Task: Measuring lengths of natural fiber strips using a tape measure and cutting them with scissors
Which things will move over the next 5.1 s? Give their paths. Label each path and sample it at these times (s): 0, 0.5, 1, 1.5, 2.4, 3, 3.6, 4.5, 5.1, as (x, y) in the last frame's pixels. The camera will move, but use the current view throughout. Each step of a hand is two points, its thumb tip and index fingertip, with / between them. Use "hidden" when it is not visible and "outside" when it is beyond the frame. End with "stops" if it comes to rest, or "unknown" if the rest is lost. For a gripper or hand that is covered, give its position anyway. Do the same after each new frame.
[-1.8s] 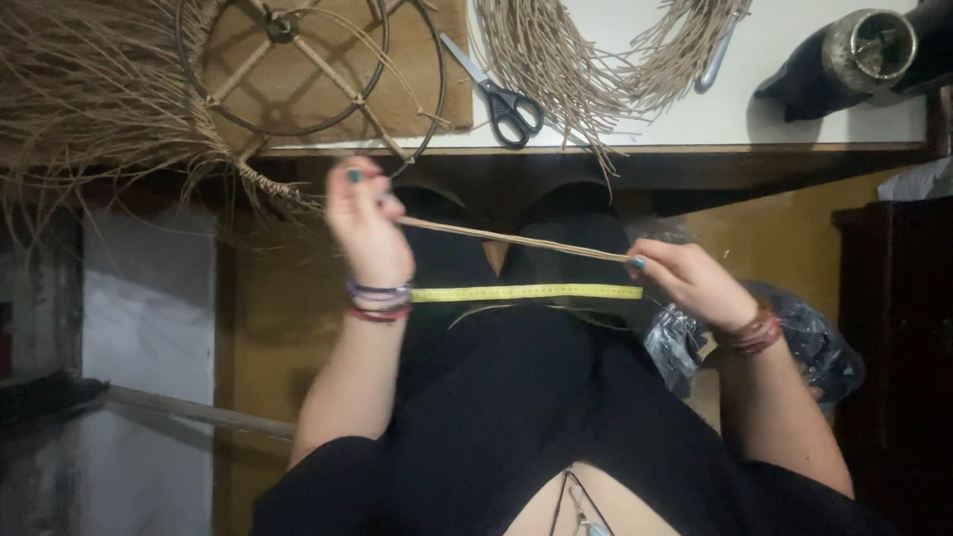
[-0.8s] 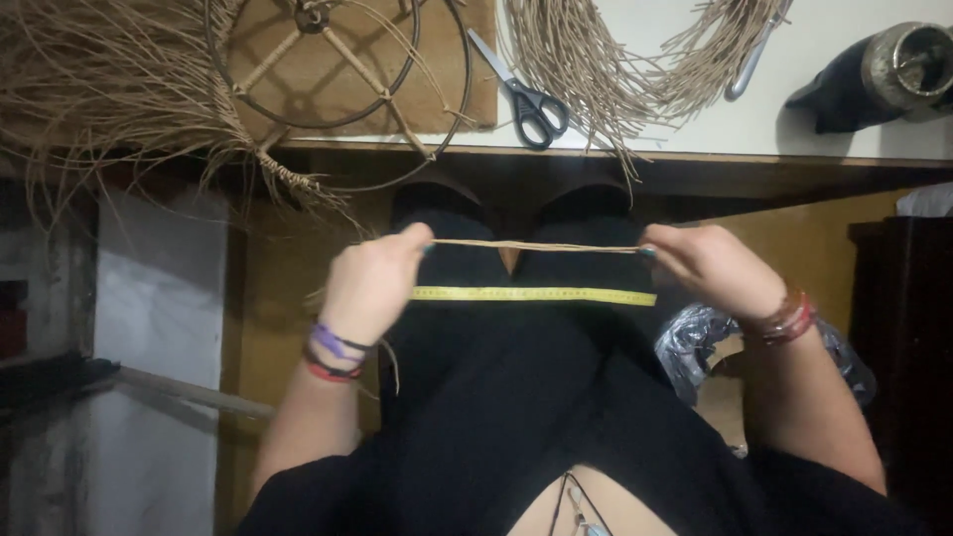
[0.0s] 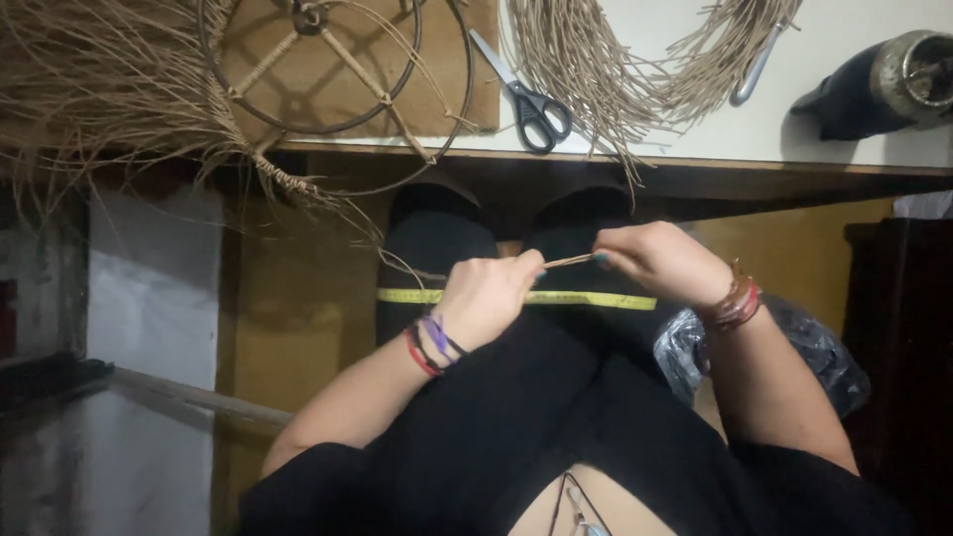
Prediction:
black-handled scissors: (527, 103) (518, 95) (550, 126) (595, 285) (557, 152) (532, 125) stops
small bunch of fiber strips: (548, 265) (491, 234) (472, 235) (550, 271) (508, 245) (514, 224) (549, 225) (538, 277) (532, 255)
long fiber cord: hidden (578, 248) (564, 249) (648, 269) (595, 265) (558, 212) hidden hidden hidden
left hand: (532, 273)/(534, 271) (502, 238)/(506, 254) (481, 233)/(487, 247) (553, 272)/(556, 276) (513, 256)/(521, 272) (519, 210)/(541, 214) (555, 208)/(575, 212) (461, 269)/(432, 183) (408, 251)/(411, 258)
right hand: (602, 256)/(584, 249) (549, 147)/(550, 131) (564, 176)/(573, 135) (599, 336)/(583, 307) (568, 206)/(578, 152) (559, 236)/(545, 234) (568, 245)/(549, 269) (587, 283)/(597, 282) (666, 267)/(644, 254)

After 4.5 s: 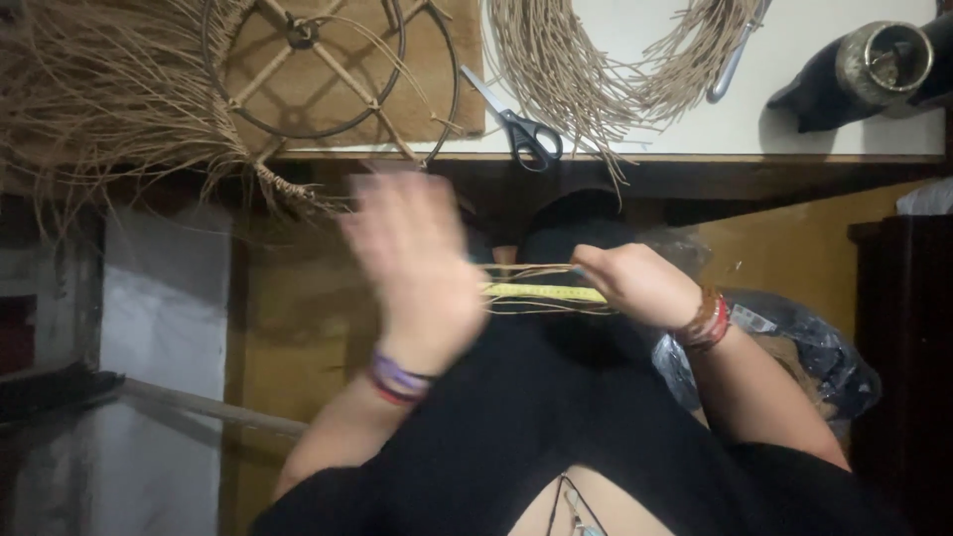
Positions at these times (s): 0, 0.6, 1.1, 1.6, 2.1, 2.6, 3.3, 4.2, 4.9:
black-handled scissors: (515, 127) (515, 127) (515, 127) (515, 127) (504, 116) (559, 169) (559, 263) (508, 105) (517, 112)
small bunch of fiber strips: (529, 271) (521, 248) (529, 273) (521, 256) (485, 223) (458, 214) (528, 250) (481, 227) (540, 222)
long fiber cord: hidden hidden hidden hidden (569, 228) (563, 232) (609, 241) (545, 241) (639, 255)
left hand: (451, 261)/(419, 178) (400, 245)/(404, 254) (525, 282)/(527, 217) (489, 261)/(494, 262) (484, 230)/(490, 243) (462, 218)/(476, 232) (530, 258)/(542, 278) (484, 234)/(499, 253) (541, 223)/(560, 223)
right hand: (576, 276)/(586, 274) (652, 257)/(631, 247) (564, 271)/(551, 263) (596, 244)/(594, 250) (539, 158)/(541, 140) (562, 220)/(560, 185) (555, 297)/(547, 285) (529, 149)/(517, 136) (543, 248)/(531, 251)

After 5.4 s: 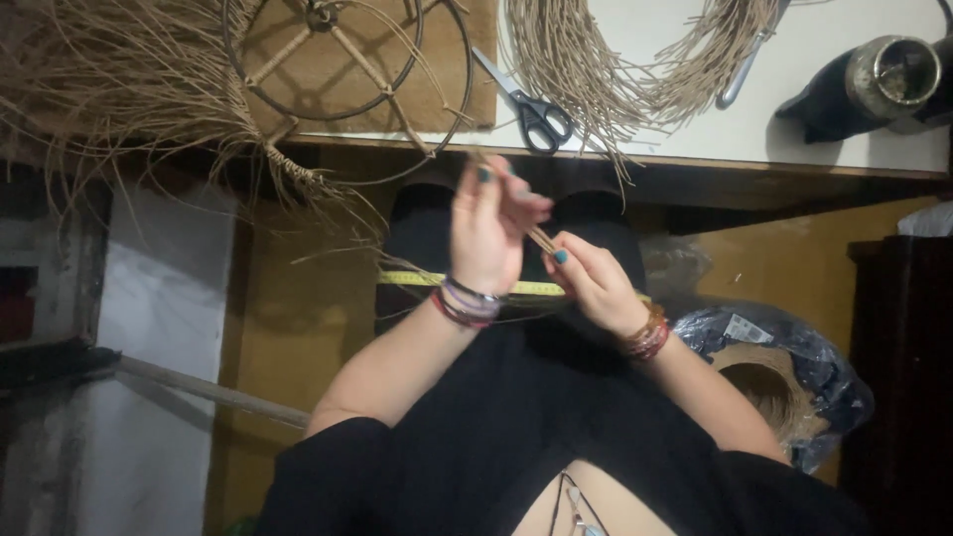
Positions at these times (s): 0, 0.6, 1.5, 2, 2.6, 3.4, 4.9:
black-handled scissors: (527, 107) (527, 107) (527, 107) (527, 107) (527, 107) (585, 257) (519, 109)
small bunch of fiber strips: (536, 235) (508, 286) (487, 246) (543, 261) (510, 230) (495, 221) (504, 241)
long fiber cord: hidden hidden hidden hidden (576, 233) (588, 242) (612, 211)
left hand: (490, 166)/(506, 172) (365, 200)/(362, 155) (350, 230)/(356, 236) (540, 268)/(534, 264) (508, 236)/(513, 247) (493, 225)/(504, 238) (506, 243)/(508, 268)
right hand: (557, 250)/(547, 273) (588, 274)/(592, 284) (632, 261)/(629, 277) (578, 258)/(575, 259) (534, 189)/(539, 185) (595, 304)/(583, 291) (666, 181)/(654, 172)

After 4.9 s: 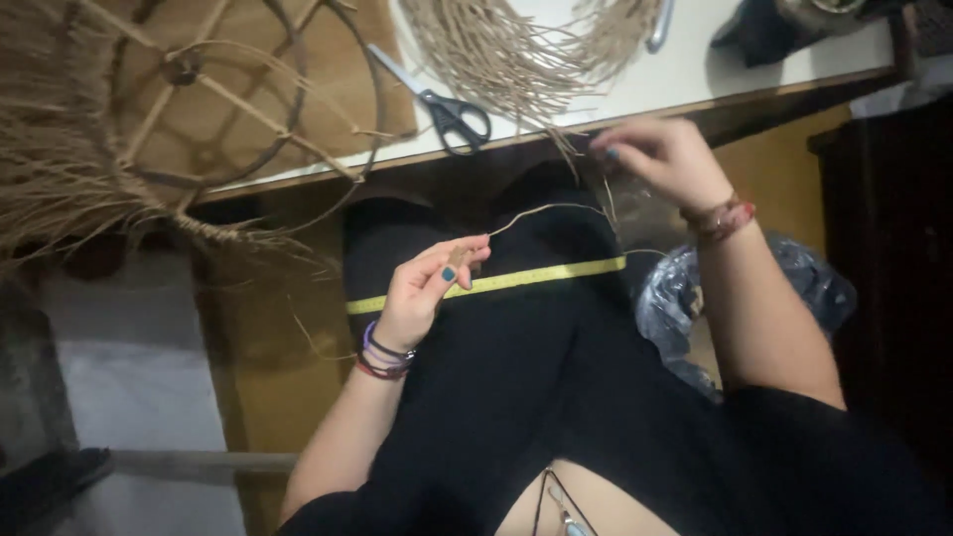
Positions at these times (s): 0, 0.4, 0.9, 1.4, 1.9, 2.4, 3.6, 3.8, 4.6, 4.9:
black-handled scissors: (439, 107) (439, 107) (439, 107) (439, 107) (439, 107) (439, 107) (439, 107) (432, 110) (551, 284) (547, 274)
small bunch of fiber strips: (456, 264) (479, 231) (511, 235) (465, 238) (458, 317) (494, 274) (476, 262) (461, 245) (476, 244) (506, 258)
long fiber cord: (558, 205) (518, 229) hidden hidden hidden hidden hidden (523, 228) (554, 228) (576, 235)
left hand: (457, 267)/(468, 290) (484, 229)/(507, 209) (511, 234)/(530, 238) (321, 183)/(339, 177) (327, 253)/(283, 223) (450, 282)/(454, 284) (495, 264)/(492, 259) (458, 253)/(464, 267) (474, 251)/(481, 258) (504, 271)/(511, 272)
right hand: (608, 155)/(593, 147) (526, 248)/(514, 252) (522, 250)/(514, 255) (544, 251)/(549, 266) (557, 266)/(553, 268) (573, 257)/(581, 268) (497, 248)/(509, 248) (470, 163)/(473, 139) (562, 319)/(554, 310) (543, 304)/(541, 292)

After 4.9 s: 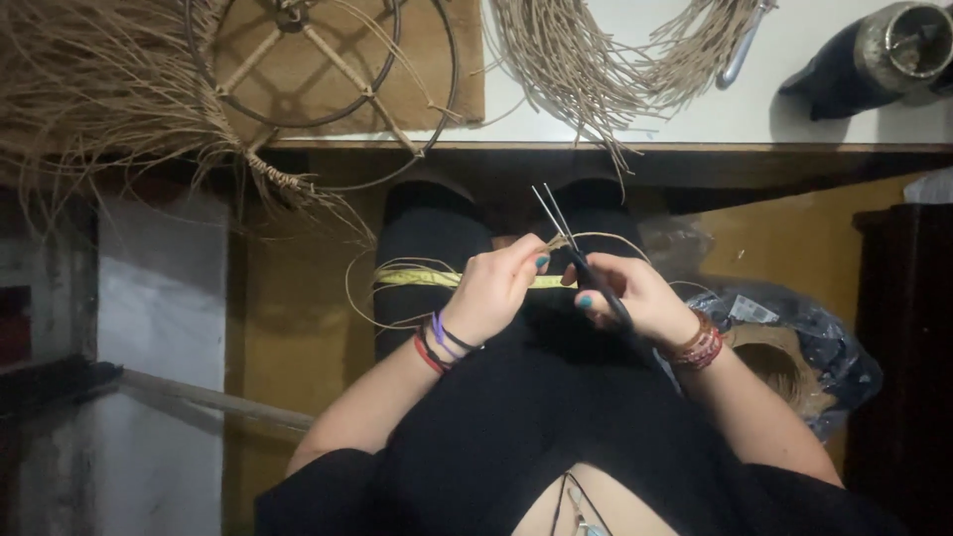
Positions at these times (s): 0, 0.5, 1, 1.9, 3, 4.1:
black-handled scissors: (584, 268) (574, 200) (518, 99) stops
small bunch of fiber strips: (545, 249) (509, 236) (478, 227) (538, 212) (498, 275) (498, 244)
long fiber cord: (618, 238) (562, 215) (554, 216) hidden hidden hidden
left hand: (540, 260)/(547, 263) (513, 240)/(538, 210) (477, 223)/(506, 201) (535, 211)/(559, 236) (355, 203)/(279, 153) (349, 251)/(354, 251)
right hand: (573, 297)/(571, 288) (558, 244)/(564, 209) (541, 166)/(523, 183) (548, 242)/(543, 246) (581, 279)/(579, 287) (658, 256)/(666, 265)

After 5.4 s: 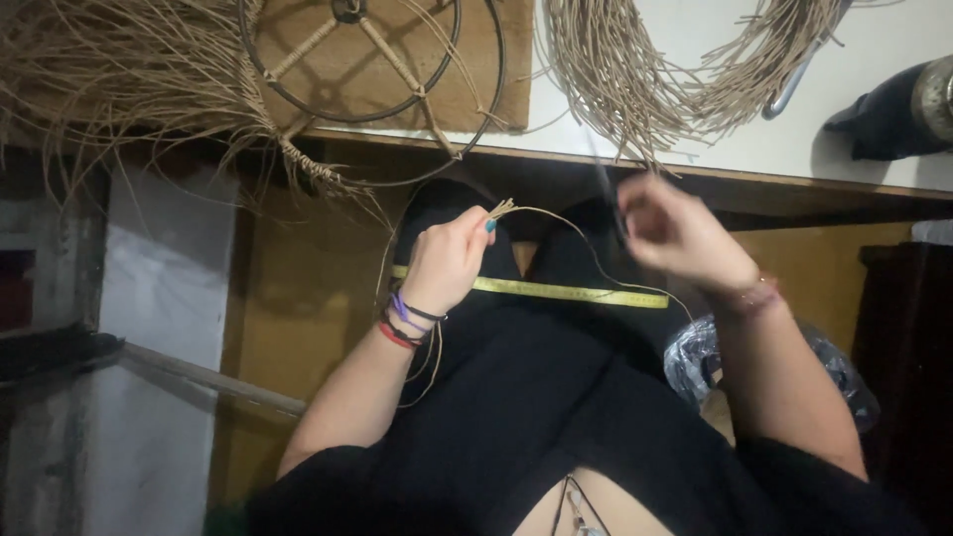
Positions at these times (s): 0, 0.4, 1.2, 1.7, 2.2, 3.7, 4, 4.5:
black-handled scissors: (610, 197) (603, 271) (609, 230) (553, 100) stops
small bunch of fiber strips: (491, 217) (556, 270) (563, 272) (541, 265) (579, 276) outside outside outside
long fiber cord: (588, 246) (619, 244) (596, 234) (591, 234) (724, 306) hidden hidden hidden
left hand: (485, 227)/(488, 243) (542, 266)/(531, 295) (553, 268)/(572, 274) (532, 267)/(529, 292) (578, 265)/(581, 282) (663, 15)/(681, 21) outside (569, 226)/(572, 225)
right hand: (617, 252)/(615, 210) (593, 310)/(589, 294) (591, 274)/(604, 226) (560, 154)/(562, 137) (598, 280)/(588, 244) (773, 109)/(742, 137) (707, 85)/(711, 91) (711, 140)/(691, 143)

